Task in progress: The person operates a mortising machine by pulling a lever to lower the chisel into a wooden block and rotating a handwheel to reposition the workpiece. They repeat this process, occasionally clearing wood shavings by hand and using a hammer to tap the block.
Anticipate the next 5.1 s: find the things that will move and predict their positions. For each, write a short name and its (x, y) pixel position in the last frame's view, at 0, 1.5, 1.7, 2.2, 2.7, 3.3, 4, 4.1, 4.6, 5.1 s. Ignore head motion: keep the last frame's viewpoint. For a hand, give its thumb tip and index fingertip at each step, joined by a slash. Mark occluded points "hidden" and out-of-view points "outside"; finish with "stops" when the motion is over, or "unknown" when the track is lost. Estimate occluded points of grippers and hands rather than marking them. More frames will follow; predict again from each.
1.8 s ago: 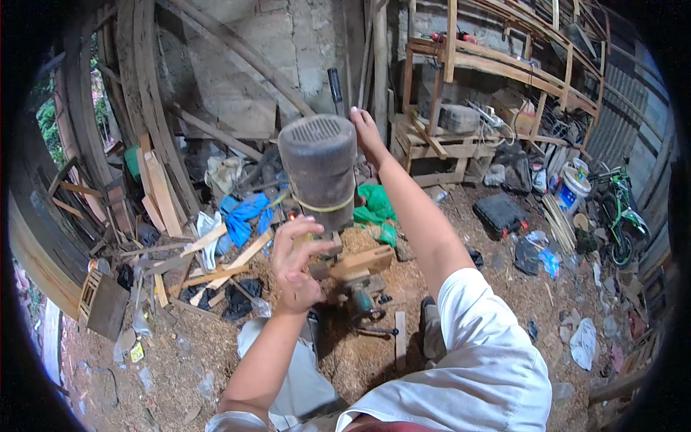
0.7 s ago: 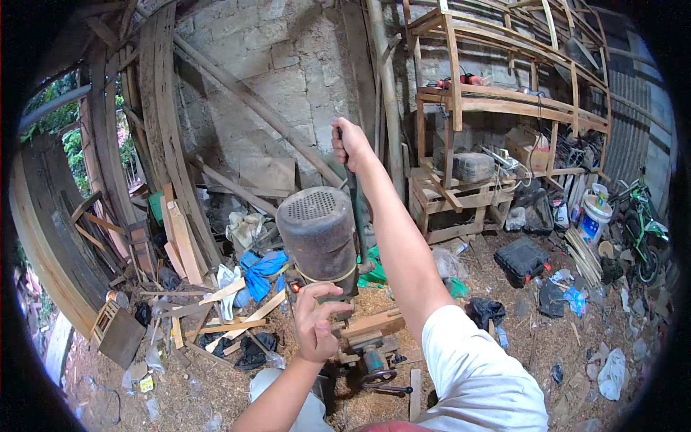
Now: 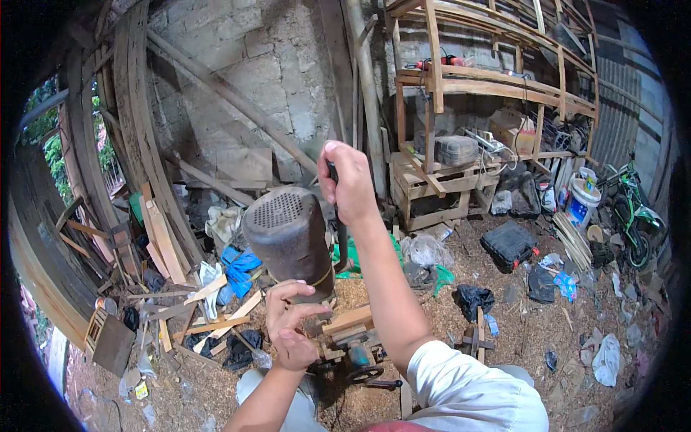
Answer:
long feed lever with black grip: (337, 189) (298, 267) (309, 262) (315, 259) hidden hidden hidden hidden (254, 195) (266, 146)
crank handle with black ball knob: (382, 383) (382, 383) (382, 383) (382, 383) (382, 383) (368, 385) (364, 385) (364, 383) (381, 383) (381, 383)
left hand: (286, 333)/(325, 311) (252, 355)/(298, 328) (242, 363)/(290, 332) (229, 371)/(282, 331) (222, 369)/(279, 330) (221, 373)/(275, 336) (218, 372)/(276, 335) (216, 373)/(274, 335) (248, 351)/(283, 323) (248, 337)/(291, 312)
right hand: (328, 147)/(326, 174) (360, 211)/(342, 223) (355, 257)/(351, 224) (345, 247)/(339, 227) (390, 291)/(385, 281) (375, 381)/(388, 380) (369, 382)/(390, 385) (373, 380)/(391, 384) (388, 282)/(394, 287) (304, 134)/(315, 127)

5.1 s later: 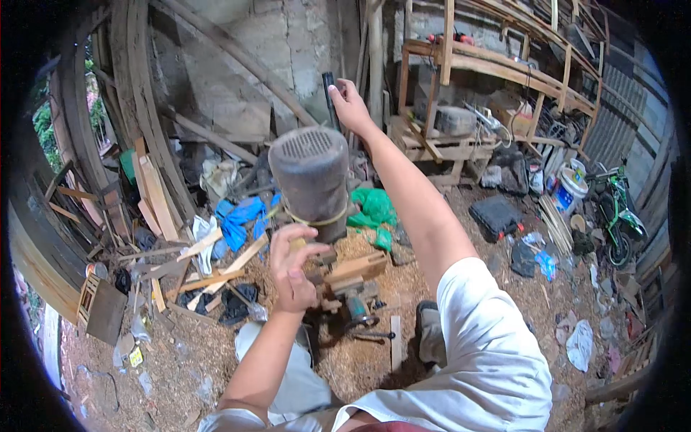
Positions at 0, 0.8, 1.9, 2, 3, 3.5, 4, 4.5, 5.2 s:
long feed lever with black grip: (330, 92) (350, 87) (419, 161) (417, 184) (384, 224) (350, 197) hidden hidden hidden
left hand: (295, 271)/(323, 250) (301, 262)/(328, 246) (299, 274)/(329, 253) (302, 278)/(330, 255) (281, 318)/(320, 281) (260, 314)/(304, 276) (244, 322)/(296, 280) stops
right hand: (328, 88)/(337, 83) (330, 65)/(334, 79) (399, 180)/(393, 195) (405, 205)/(397, 213) (390, 202)/(387, 173) (366, 190)/(351, 177) (400, 272)/(395, 267) (377, 327)/(384, 324) (368, 334)/(384, 338)

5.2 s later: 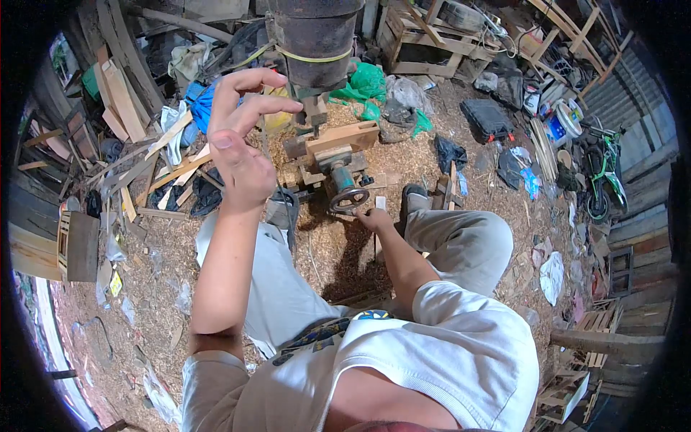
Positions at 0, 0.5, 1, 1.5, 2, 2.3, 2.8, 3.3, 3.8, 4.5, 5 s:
long feed lever with black grip: hidden hidden hidden outside outside outside outside outside outside outside (442, 41)
crank handle with black ball knob: (348, 216) (345, 212) (362, 213) stops
left hand: (216, 139)/(292, 104) (219, 134)/(295, 103) (251, 115)/(304, 100) (332, 77)/(345, 52) (299, 59)/(326, 47) (298, 57)/(328, 53) (326, 59)/(351, 66) (357, 62)/(370, 71) (337, 56)/(361, 69) (333, 50)/(357, 68) (321, 68)/(355, 88)
right hand: (354, 213)/(370, 220) (353, 211)/(372, 218) (379, 190)/(387, 193) outside outside outside outside outside outside outside (451, 20)/(436, 38)

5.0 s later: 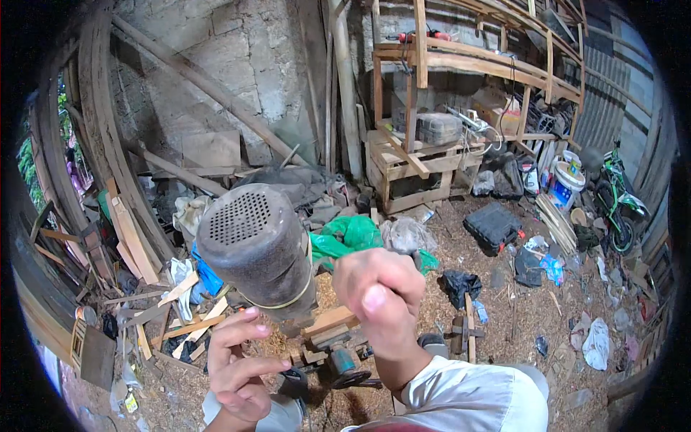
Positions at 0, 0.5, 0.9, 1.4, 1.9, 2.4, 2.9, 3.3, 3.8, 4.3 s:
long feed lever with black grip: (376, 286) (350, 348) (320, 369) (290, 278) hidden hidden hidden hidden hidden (158, 182)
left hand: (219, 406)/(288, 362) outside/(280, 381) outside/(253, 392) outside/(235, 390) outside/(218, 394) outside/(207, 401) outside/(214, 399) outside/(218, 398) (161, 430)/(216, 398) (200, 408)/(243, 381)
right hand: (362, 290)/(359, 302) (364, 289)/(358, 300) (377, 291)/(341, 262) (314, 240)/(307, 198) (359, 262)/(341, 250) (380, 367)/(388, 364) (373, 374)/(386, 380) (374, 377)/(384, 375) (375, 383)/(384, 384) (363, 265)/(367, 266)

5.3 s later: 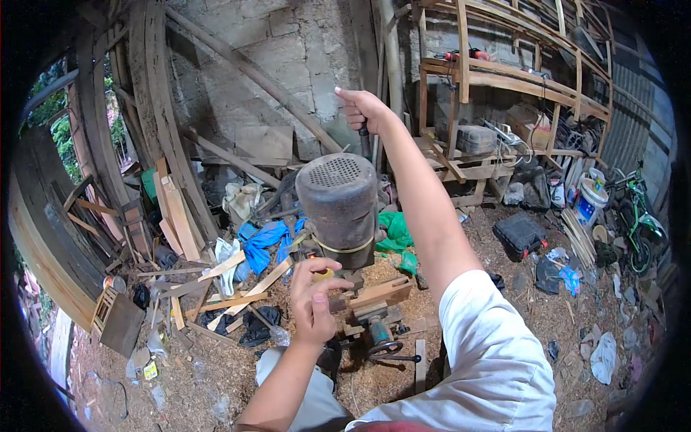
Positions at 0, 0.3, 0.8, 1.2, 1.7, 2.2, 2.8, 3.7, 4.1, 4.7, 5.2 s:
long feed lever with black grip: (363, 124) (392, 142) (444, 173) (440, 171) (442, 207) (444, 254) (415, 297) hidden hidden hidden hidden
left hand: (323, 291)/(348, 286) (345, 288)/(363, 281) (357, 294)/(369, 284) (351, 295)/(363, 285) (324, 291)/(346, 286) (327, 317)/(353, 300) (309, 323)/(344, 306) (295, 325)/(332, 305) (286, 333)/(326, 311) (283, 325)/(319, 310) (286, 323)/(317, 313)
right hand: (336, 93)/(354, 103) (346, 95)/(361, 105) (370, 125)/(375, 139) (372, 124)/(375, 141) (406, 207)/(422, 225) (415, 246)/(432, 258) (421, 246)/(417, 228) (407, 245)/(394, 232) (423, 336)/(425, 337) (407, 352)/(412, 358) (404, 352)/(415, 356)

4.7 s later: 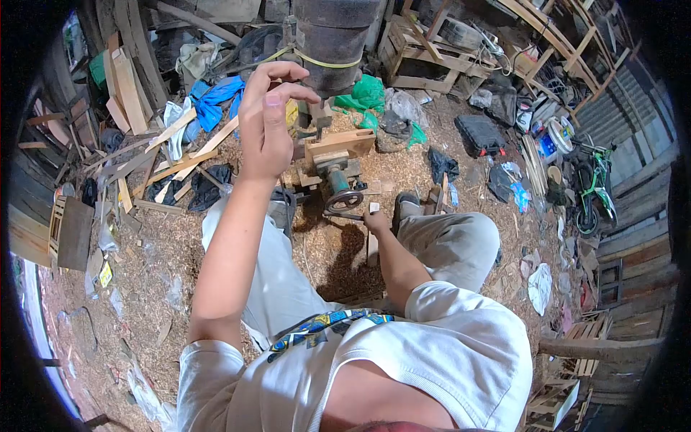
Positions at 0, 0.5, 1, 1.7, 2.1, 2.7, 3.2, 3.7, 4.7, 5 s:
left hand: (276, 91)/(311, 98) (279, 92)/(307, 101) (275, 93)/(305, 102) (302, 94)/(316, 104) (325, 86)/(336, 97) (319, 67)/(335, 84) (336, 67)/(345, 89) (329, 74)/(344, 88) (301, 63)/(331, 82) (296, 57)/(334, 79)
right hand: (363, 211)/(367, 220) (362, 209)/(371, 216) (362, 210)/(371, 217) (365, 213)/(369, 220) (379, 71)/(381, 84) outside outside outside outside (404, 1)/(414, 18)

